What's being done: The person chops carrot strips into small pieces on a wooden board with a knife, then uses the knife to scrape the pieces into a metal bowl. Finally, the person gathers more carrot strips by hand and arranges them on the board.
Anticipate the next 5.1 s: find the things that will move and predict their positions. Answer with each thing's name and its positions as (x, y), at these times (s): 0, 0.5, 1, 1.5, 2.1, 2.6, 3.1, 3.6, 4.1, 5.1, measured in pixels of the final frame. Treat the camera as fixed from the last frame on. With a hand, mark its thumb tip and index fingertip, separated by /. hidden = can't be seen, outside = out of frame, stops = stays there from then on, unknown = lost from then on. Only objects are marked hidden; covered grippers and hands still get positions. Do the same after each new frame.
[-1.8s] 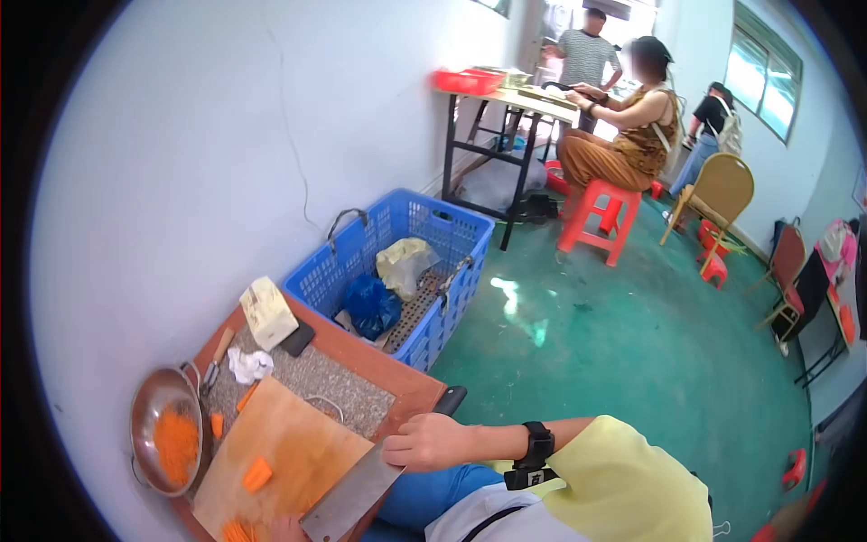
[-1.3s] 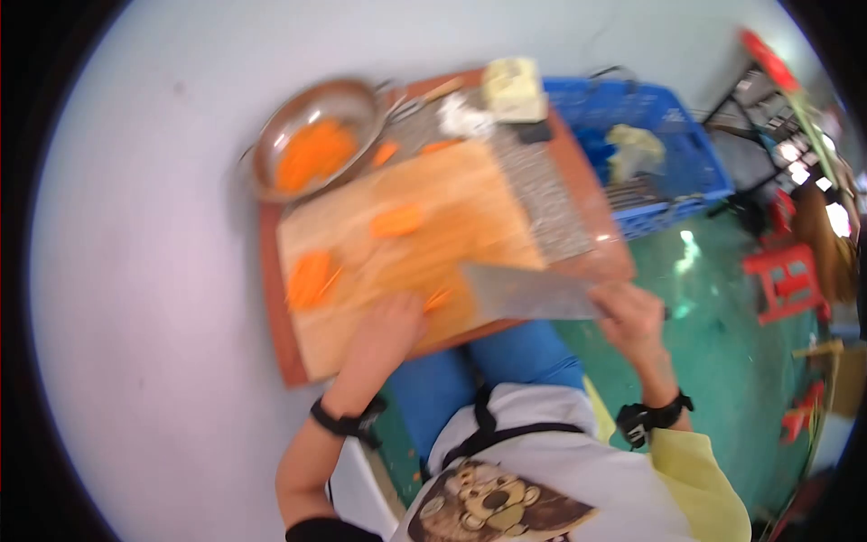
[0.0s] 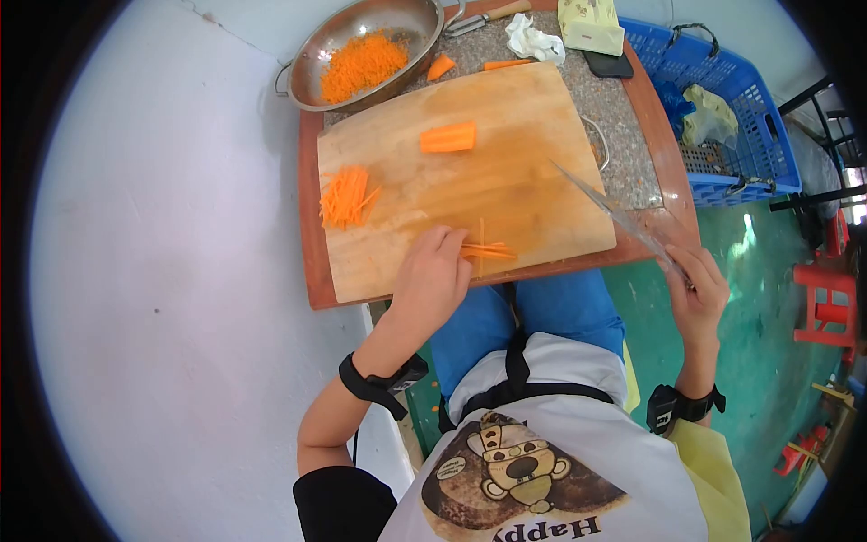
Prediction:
steel cleaver with black handle: (629, 225) (623, 226) (619, 232) (615, 232) (609, 225) (606, 221) (617, 209) (629, 209) (628, 216) (639, 204)
small bunch of carrot strips: (482, 251) (485, 251) (490, 262) (492, 272) (457, 239) (458, 240) hidden hidden hidden hidden
left hand: (469, 260)/(467, 238) (466, 264)/(467, 245) (477, 281)/(477, 251) (475, 286)/(477, 268) (450, 253)/(444, 243) (445, 252)/(439, 240) (485, 222)/(480, 212) (499, 214)/(491, 211) (498, 206)/(487, 203) (523, 209)/(521, 193)
right hand: (668, 267)/(673, 248) (664, 267)/(669, 247) (661, 271)/(666, 252) (660, 274)/(664, 253) (652, 268)/(657, 253) (636, 266)/(644, 257) (653, 254)/(657, 241) (662, 257)/(666, 240) (657, 260)/(662, 242) (668, 239)/(673, 240)

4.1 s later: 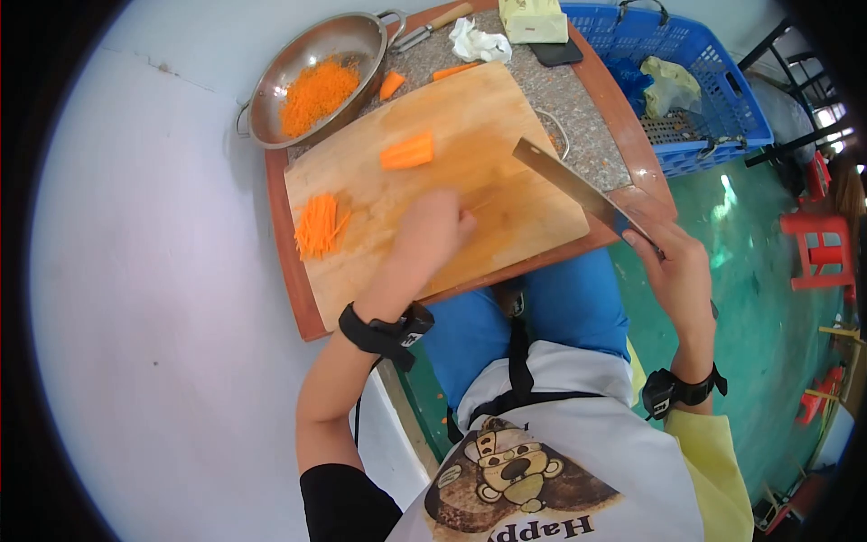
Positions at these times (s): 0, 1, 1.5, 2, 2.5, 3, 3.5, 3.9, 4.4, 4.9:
steel cleaver with black handle: (593, 201) (603, 186) (593, 189) (567, 188) (549, 201) (495, 235) (485, 213) (509, 212) (488, 245) (483, 252)
small bunch of carrot strips: hidden hidden (432, 262) (432, 262) (432, 262) (430, 260) (432, 249) (433, 251) (440, 245) (438, 245)
left hand: (464, 213)/(453, 212) (489, 212)/(484, 197) (515, 258)/(511, 249) (507, 264)/(502, 242) (499, 273)/(496, 268) (431, 269)/(420, 250) (435, 257)/(427, 250) (435, 260)/(426, 253) (440, 254)/(434, 244) (440, 252)/(433, 245)
right hand: (630, 239)/(633, 221) (639, 216)/(644, 216) (633, 224)/(637, 223) (612, 223)/(618, 218) (596, 234)/(605, 231) (540, 266)/(557, 269) (531, 235)/(541, 234) (566, 222)/(544, 191) (545, 286)/(531, 260) (542, 292)/(530, 269)

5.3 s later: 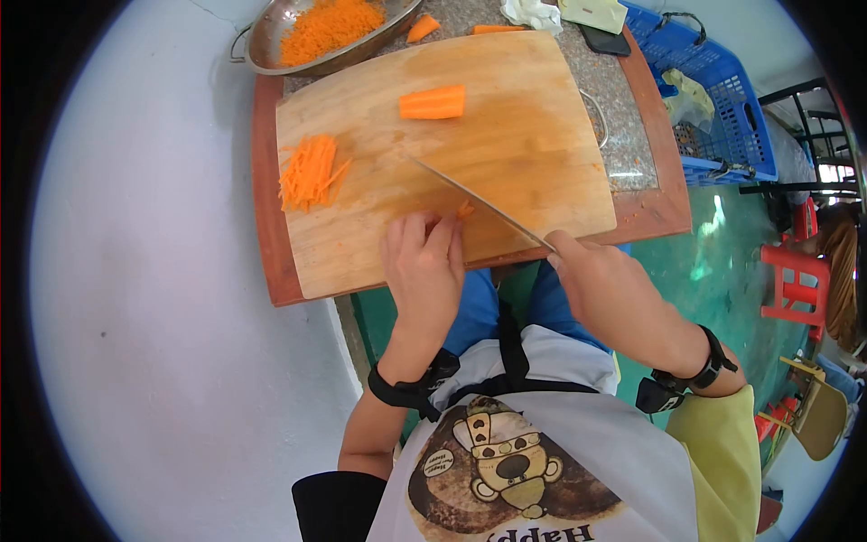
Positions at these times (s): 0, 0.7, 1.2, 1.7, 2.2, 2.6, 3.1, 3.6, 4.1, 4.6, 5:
steel cleaver with black handle: (499, 213) (508, 230) (501, 211) (504, 228) (507, 227) (506, 235) (506, 233) (491, 214) (494, 221) (496, 233) (488, 217)

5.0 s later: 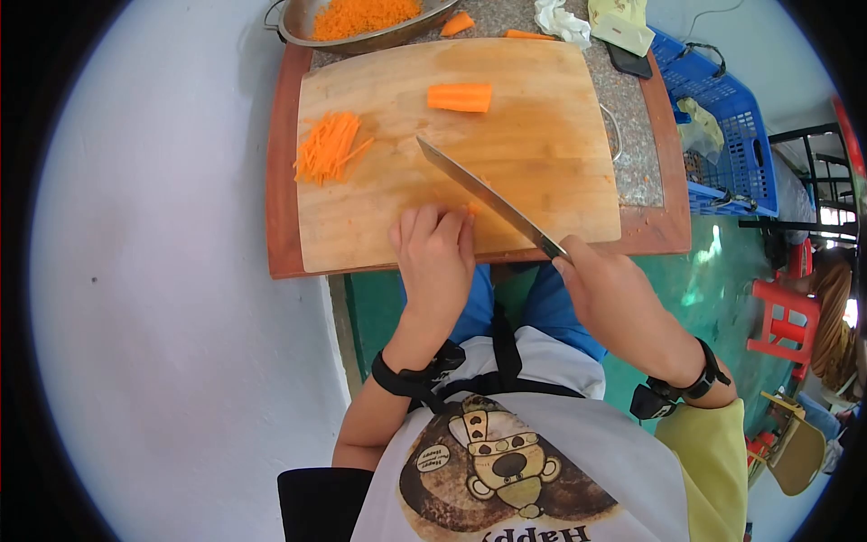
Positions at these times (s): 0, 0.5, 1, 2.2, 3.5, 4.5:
steel cleaver with black handle: (504, 210) (502, 217) (499, 221) (501, 223) (497, 226) (499, 234)
small bunch of carrot strips: (471, 211) (470, 211) (468, 215) (466, 215) (462, 221) (459, 227)
left hand: (467, 218)/(463, 211) (466, 220)/(463, 210) (466, 221)/(464, 213) (463, 228)/(461, 217) (459, 235)/(456, 225) (454, 236)/(453, 227)
right hand: (561, 269)/(572, 265) (561, 275)/(569, 263) (558, 273)/(568, 269) (555, 277)/(566, 274) (550, 281)/(563, 277) (556, 288)/(567, 285)

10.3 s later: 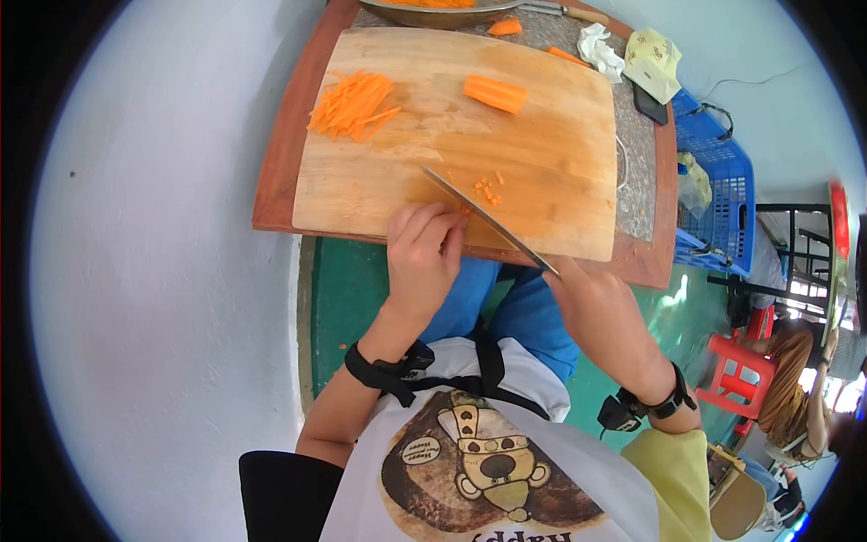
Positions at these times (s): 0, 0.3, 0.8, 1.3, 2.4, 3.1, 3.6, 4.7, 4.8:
steel cleaver with black handle: (504, 232) (519, 221) (510, 232) (504, 236) (501, 239) (521, 239) (503, 245) stops
right hand: (551, 283)/(559, 277) (563, 277)/(577, 281) (559, 289)/(577, 292) (551, 289)/(567, 288) (554, 289)/(565, 288) (570, 295)/(587, 298) (554, 298)/(569, 299) (556, 292)/(566, 290) (560, 295)/(572, 294)

